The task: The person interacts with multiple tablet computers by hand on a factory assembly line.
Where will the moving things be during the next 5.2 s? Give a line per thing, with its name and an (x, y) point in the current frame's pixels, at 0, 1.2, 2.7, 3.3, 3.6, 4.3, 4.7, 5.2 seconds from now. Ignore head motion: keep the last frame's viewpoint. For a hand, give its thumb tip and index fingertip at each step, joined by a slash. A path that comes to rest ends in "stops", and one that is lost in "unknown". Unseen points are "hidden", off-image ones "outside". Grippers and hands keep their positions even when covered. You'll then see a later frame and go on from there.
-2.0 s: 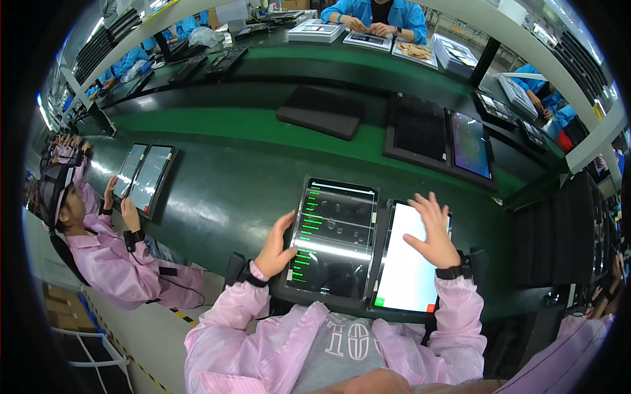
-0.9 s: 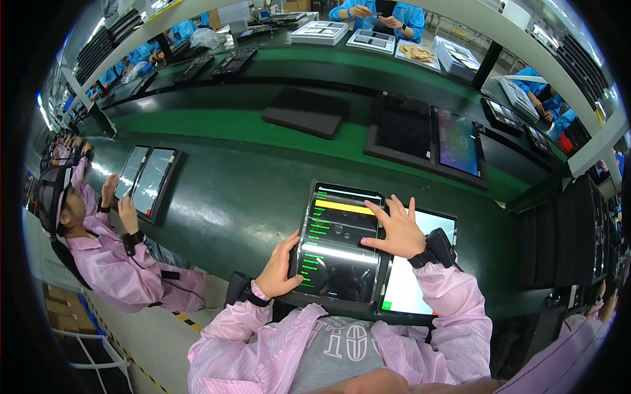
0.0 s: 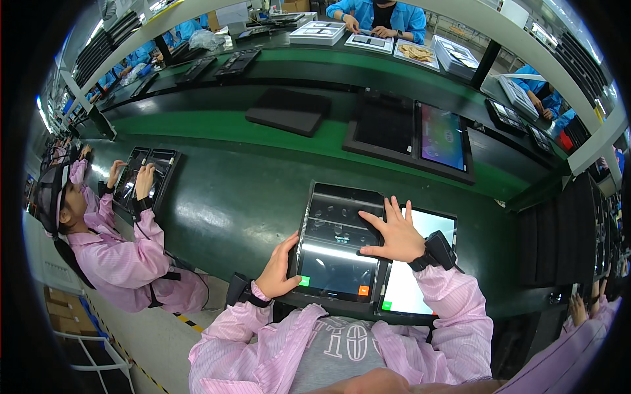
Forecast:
black foam tray loaded with two tablets: (381, 256) (381, 256) (381, 256) (381, 256) (341, 255) (311, 249) (277, 230) (250, 209)
black foam tray: (411, 133) (387, 127) (402, 159) (404, 164) (400, 160) (413, 173) (435, 184) (449, 213)
tablet with pink and blue lock screen: (384, 123) (363, 115) (378, 149) (384, 156) (378, 150) (390, 164) (413, 172) (429, 199)
tablet with rainbow swirl lock screen: (442, 137) (419, 130) (436, 162) (441, 164) (434, 162) (448, 174) (468, 189) (482, 216)
left hand: (299, 278)/(296, 237) (323, 135)/(310, 123) (325, 180)/(314, 155) (292, 260)/(287, 233) (396, 325)/(408, 316) (366, 310)/(374, 307) (333, 297)/(350, 287) (314, 254)/(317, 222)
right hand: (360, 253)/(362, 213) (444, 149)/(454, 153) (465, 199)/(466, 192) (475, 199)/(474, 196) (463, 195)/(463, 191) (479, 211)/(479, 204) (499, 229)/(498, 222) (511, 263)/(510, 254)

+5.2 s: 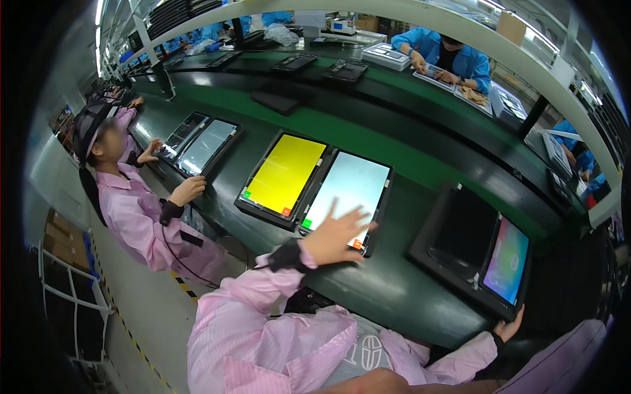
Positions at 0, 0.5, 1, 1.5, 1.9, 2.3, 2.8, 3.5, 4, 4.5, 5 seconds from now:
black foam tray: (477, 251) (471, 264) (469, 264) (467, 254) (446, 262) (431, 265) (431, 265) (431, 265) (432, 267) (427, 236) (421, 245)
tablet with pink and blue lock screen: (463, 232) (460, 248) (460, 250) (449, 238) (427, 245) (408, 249) (408, 249) (408, 249) (410, 250) (408, 235) (421, 276)
tablet with rainbow swirl lock screen: (506, 260) (504, 270) (504, 271) (496, 263) (484, 271) (468, 275) (468, 275) (468, 275) (467, 276) (459, 208) (410, 211)
left hand: (352, 253)/(365, 224) (244, 217)/(236, 191) (248, 215)/(244, 189) (399, 275)/(392, 240) (358, 234)/(343, 206) (438, 233)/(441, 207) (450, 226)/(442, 215) (425, 208)/(420, 197) (429, 210)/(426, 200) (392, 200)/(379, 192) (396, 308)/(387, 301)
right hand: (522, 312)/(523, 304) (519, 320)/(519, 313) (519, 321)/(519, 313) (506, 314)/(509, 306) (489, 325)/(497, 313) (488, 290)/(499, 279) (487, 255)/(495, 248) (424, 300)/(442, 269) (409, 320)/(442, 289) (465, 275)/(485, 265) (465, 228)/(467, 219)

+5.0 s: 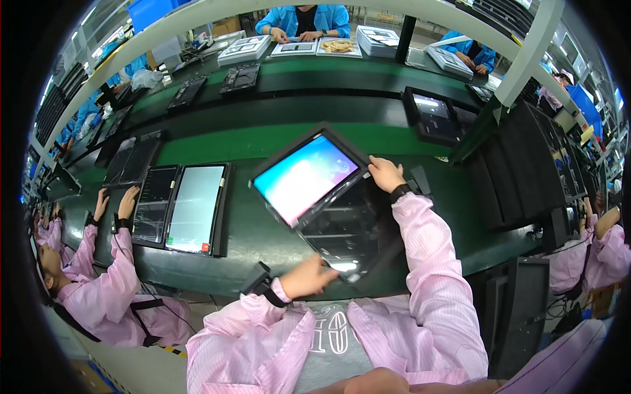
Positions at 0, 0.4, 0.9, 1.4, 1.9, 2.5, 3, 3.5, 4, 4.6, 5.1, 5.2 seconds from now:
black foam tray: (330, 204) (324, 219) (325, 225) (333, 239) (332, 229) stops
tablet with pink and blue lock screen: (350, 231) (357, 231) (361, 231) (368, 240) (371, 239) (399, 212) (401, 217) (392, 222) (377, 221) (363, 217) stops
tablet with rainbow swirl lock screen: (306, 179) (288, 208) (288, 219) (297, 241) (298, 236) (297, 225) stops
left hand: (335, 272)/(327, 270) (263, 194)/(258, 189) (269, 194)/(258, 195) (267, 253)/(256, 255) (266, 233)/(261, 242) (259, 220)/(272, 216) (257, 218)/(261, 205) (336, 179)/(329, 168) (333, 194)/(317, 164) (304, 218)/(294, 172) (277, 252)/(267, 201) (277, 252)/(268, 201)
right hand: (370, 167)/(370, 159) (390, 210)/(402, 203) (383, 215)/(405, 199) (390, 220)/(402, 220) (407, 217)/(398, 212) (439, 218)/(439, 203) (442, 224)/(438, 206) (434, 224)/(431, 209) (416, 204)/(406, 197) (389, 218)/(411, 194) (380, 240)/(399, 192) (386, 221)/(406, 188)

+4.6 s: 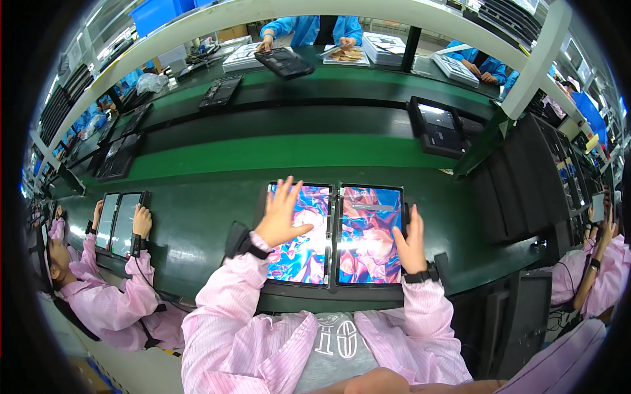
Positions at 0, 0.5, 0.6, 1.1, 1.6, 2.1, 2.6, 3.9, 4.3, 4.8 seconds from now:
left hand: (308, 230)/(298, 184) (281, 264)/(271, 214) (281, 264)/(272, 213) (288, 203)/(274, 174) (275, 212)/(266, 170) (277, 211)/(270, 170) (291, 194)/(288, 167) (265, 271)/(254, 228) (262, 272)/(251, 228) (260, 270)/(252, 228)
right hand: (393, 230)/(415, 206) (383, 252)/(403, 204) (389, 233)/(410, 200) (395, 222)/(412, 199) (371, 241)/(398, 205) (349, 267)/(361, 219) (363, 253)/(383, 214) (384, 238)/(401, 208) stops

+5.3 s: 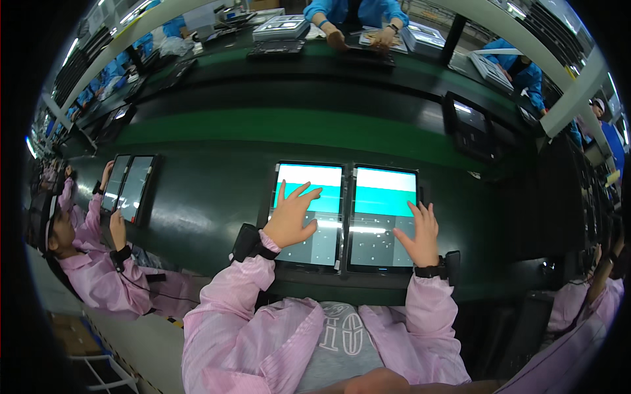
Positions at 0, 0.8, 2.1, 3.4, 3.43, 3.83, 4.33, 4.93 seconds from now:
left hand: (313, 222)/(321, 190) (317, 224)/(331, 196) (314, 216)/(332, 189) (271, 201)/(277, 174) (272, 202)/(278, 174) (308, 229)/(329, 211) (299, 213)/(314, 193) (272, 201)/(276, 169)
right hand: (393, 233)/(411, 204) (394, 229)/(412, 204) (396, 229)/(416, 204) (380, 222)/(396, 191) (377, 219)/(392, 187) (387, 204)/(404, 176) unknown

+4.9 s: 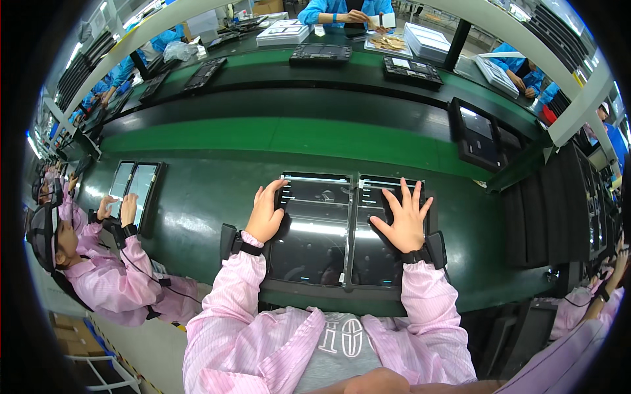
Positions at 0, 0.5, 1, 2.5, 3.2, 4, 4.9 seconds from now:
left hand: (277, 212)/(281, 180) (277, 208)/(278, 176) (277, 209)/(278, 176) (276, 218)/(267, 182) (272, 235)/(265, 196) (271, 236)/(262, 198) (274, 217)/(270, 182)
right hand: (373, 221)/(387, 192) (375, 215)/(393, 186) (379, 214)/(397, 185) (371, 227)/(390, 188) (356, 243)/(371, 201) (355, 254)/(365, 204) (364, 231)/(380, 197)

